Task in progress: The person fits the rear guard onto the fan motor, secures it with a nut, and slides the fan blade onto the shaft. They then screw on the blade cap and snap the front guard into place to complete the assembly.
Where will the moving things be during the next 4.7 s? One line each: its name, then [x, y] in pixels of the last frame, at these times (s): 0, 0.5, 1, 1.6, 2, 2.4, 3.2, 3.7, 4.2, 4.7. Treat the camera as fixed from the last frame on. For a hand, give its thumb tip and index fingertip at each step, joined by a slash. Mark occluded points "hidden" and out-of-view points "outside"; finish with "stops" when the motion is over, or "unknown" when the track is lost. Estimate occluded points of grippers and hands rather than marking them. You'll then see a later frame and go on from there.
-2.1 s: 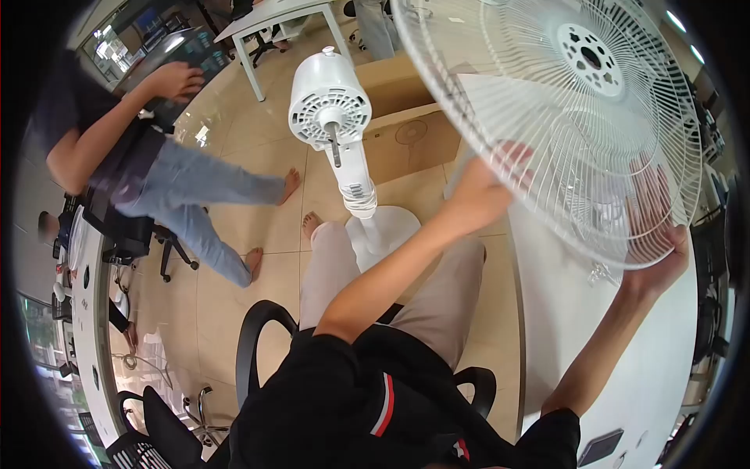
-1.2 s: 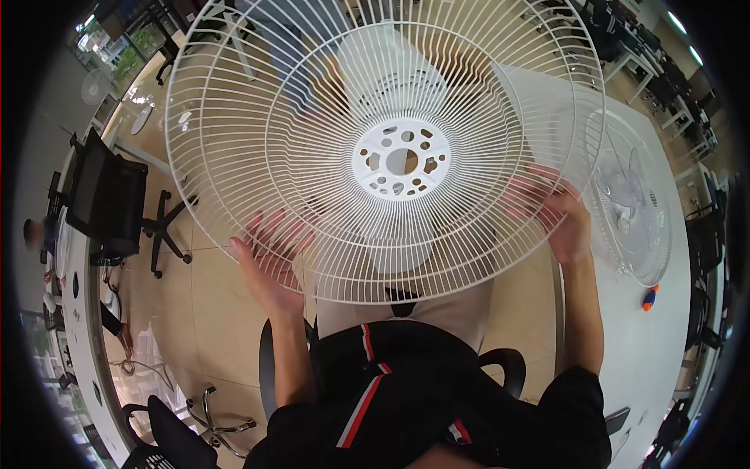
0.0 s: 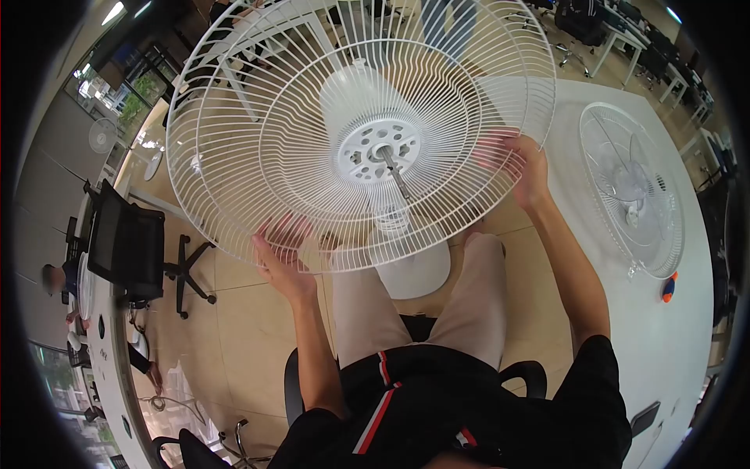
white wire rear fan guard: [381, 151] [381, 151] [400, 147] [406, 149] [421, 155] [385, 150] [405, 152] [401, 145] [409, 145] [402, 146]
left hand: [253, 238]/[270, 220] [256, 234]/[274, 217] [248, 201]/[259, 194] [242, 140]/[238, 139] [280, 74]/[257, 73] [339, 155]/[325, 144] [411, 172]/[419, 163] [410, 170]/[419, 161] [402, 168]/[421, 160] [398, 170]/[423, 154]
right hand: [510, 141]/[498, 136] [504, 141]/[495, 134] [493, 168]/[485, 175] [463, 206]/[474, 225] [488, 190]/[483, 188] [483, 185]/[479, 190] [509, 161]/[503, 155] [494, 164]/[485, 171] [514, 158]/[509, 151] [486, 176]/[483, 190]

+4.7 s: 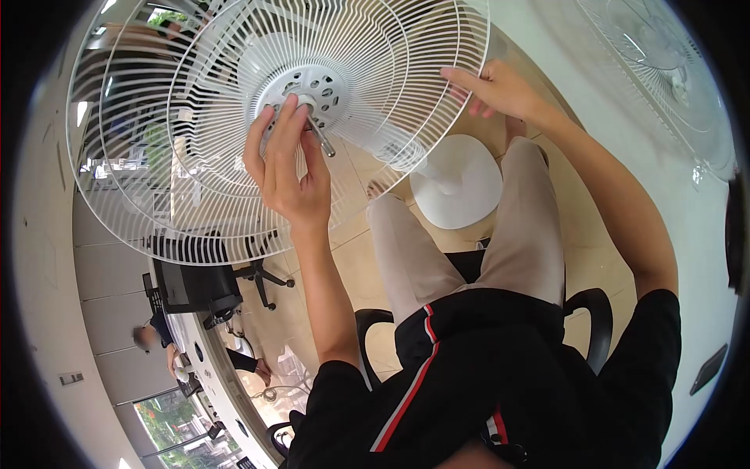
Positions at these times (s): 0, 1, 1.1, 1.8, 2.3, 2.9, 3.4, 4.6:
white wire rear fan guard: [302, 100] [302, 101] [300, 100] [301, 102] [297, 105] [300, 106] [296, 115] [296, 117]
left hand: [301, 130]/[301, 105] [301, 133]/[284, 110] [301, 132]/[285, 109] [301, 128]/[289, 112] [299, 133]/[304, 113] [301, 133]/[303, 114] [296, 147]/[292, 135] [303, 141]/[285, 133]
right hand: [444, 75]/[459, 92] [460, 49]/[463, 50] [458, 53]/[459, 57] [454, 57]/[467, 72] [456, 56]/[464, 67] [465, 35]/[458, 41] [456, 52]/[460, 63] [457, 45]/[455, 46]

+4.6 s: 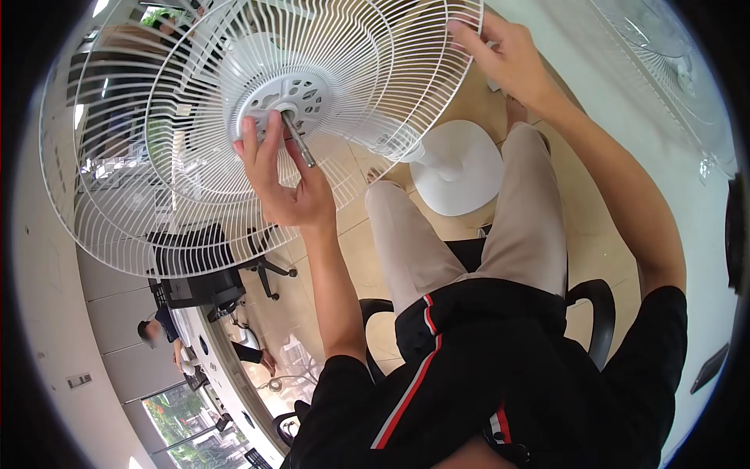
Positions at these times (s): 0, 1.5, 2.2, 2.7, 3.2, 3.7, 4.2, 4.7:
white wire rear fan guard: [284, 108] [276, 102] [287, 86] [295, 84] [278, 88] [277, 92] [283, 89] [285, 94]
left hand: [291, 132]/[271, 125] [289, 119]/[274, 116] [293, 104]/[277, 105] [292, 112]/[280, 108] [284, 105]/[269, 107] [285, 110]/[274, 112] [290, 111]/[279, 107] [288, 124]/[277, 115]
right hand: [451, 28]/[450, 29] [441, 63]/[462, 83] [445, 45]/[461, 60] [436, 55]/[437, 45] [442, 66]/[443, 63] [493, 70]/[489, 55] unknown

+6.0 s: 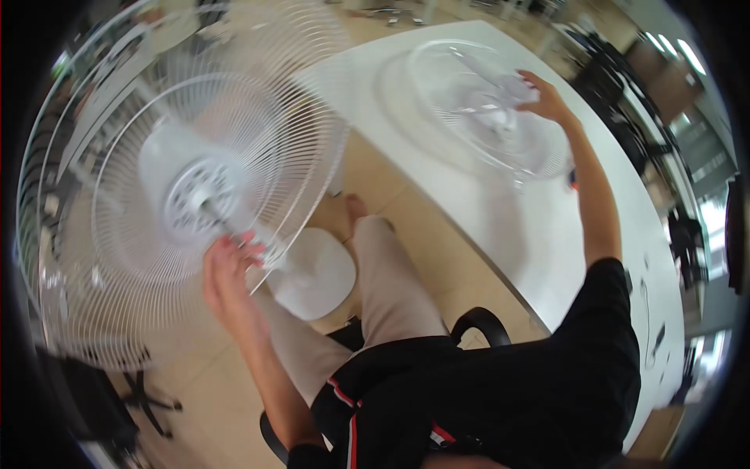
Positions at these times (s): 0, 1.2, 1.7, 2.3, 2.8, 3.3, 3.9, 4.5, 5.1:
white plastic lock nut: [500, 122] hidden hidden hidden [489, 117] [337, 228] [241, 250] [211, 224] [205, 204]
translucent fan blade: [506, 91] [512, 107] [510, 96] stops
left hand: [220, 251]/[228, 234] [220, 244]/[250, 225] [220, 304]/[241, 288] [230, 304]/[250, 289] [254, 289]/[277, 278] [281, 277]/[304, 259] [245, 282]/[235, 263] [217, 252]/[213, 240] [205, 239]/[232, 225]
right hand: [520, 107]/[517, 70] [484, 113]/[488, 106] [478, 112]/[486, 101] [489, 111]/[499, 108] [493, 119]/[496, 112] [396, 206]/[375, 191] [262, 237]/[237, 217] [247, 217]/[208, 195] [240, 207]/[215, 182]

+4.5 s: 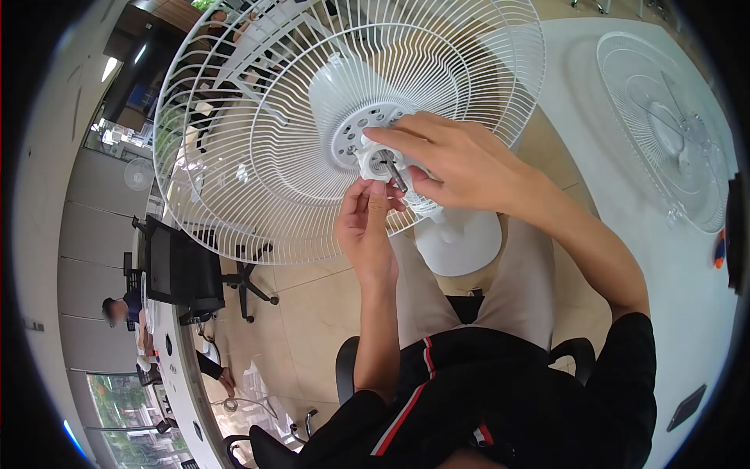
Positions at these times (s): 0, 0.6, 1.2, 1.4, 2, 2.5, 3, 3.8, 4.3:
white plastic lock nut: [380, 162] [378, 143] stops
left hand: [378, 188]/[377, 176] [369, 174]/[400, 168] [371, 170]/[395, 160] [370, 172]/[392, 162] [364, 167]/[387, 162] [361, 185]/[364, 160] [377, 179]/[358, 146] [375, 193]/[361, 165] [377, 189]/[376, 164]
right hand: [418, 166]/[383, 136] [413, 154]/[392, 126] [412, 155]/[383, 126] [413, 154]/[384, 127] [409, 155]/[389, 129] [413, 163]/[401, 134] [423, 160]/[409, 141] [439, 165]/[443, 162] [433, 159]/[384, 121]

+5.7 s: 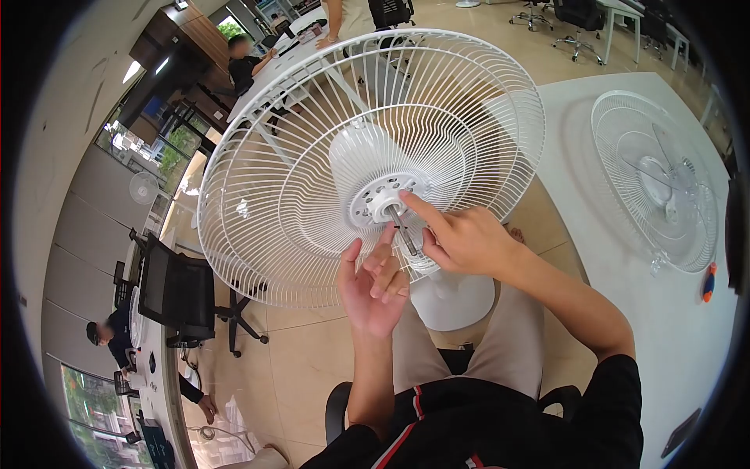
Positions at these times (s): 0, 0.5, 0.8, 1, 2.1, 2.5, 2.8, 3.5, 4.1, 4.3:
left hand: [355, 244]/[394, 222] [353, 254]/[392, 228] [357, 244]/[406, 221] [359, 242]/[411, 219] [366, 254]/[396, 229] [357, 256]/[383, 224] [388, 255]/[374, 220] [371, 256]/[390, 227] [368, 261]/[386, 229] [381, 259]/[378, 230]
right hand: [434, 237]/[408, 194] [437, 228]/[415, 205] [435, 228]/[392, 198] [429, 228]/[390, 196] [438, 220]/[423, 203] [442, 235]/[408, 193] [428, 278]/[413, 208] [437, 233]/[394, 195] [432, 253]/[407, 200] [428, 263]/[411, 202]

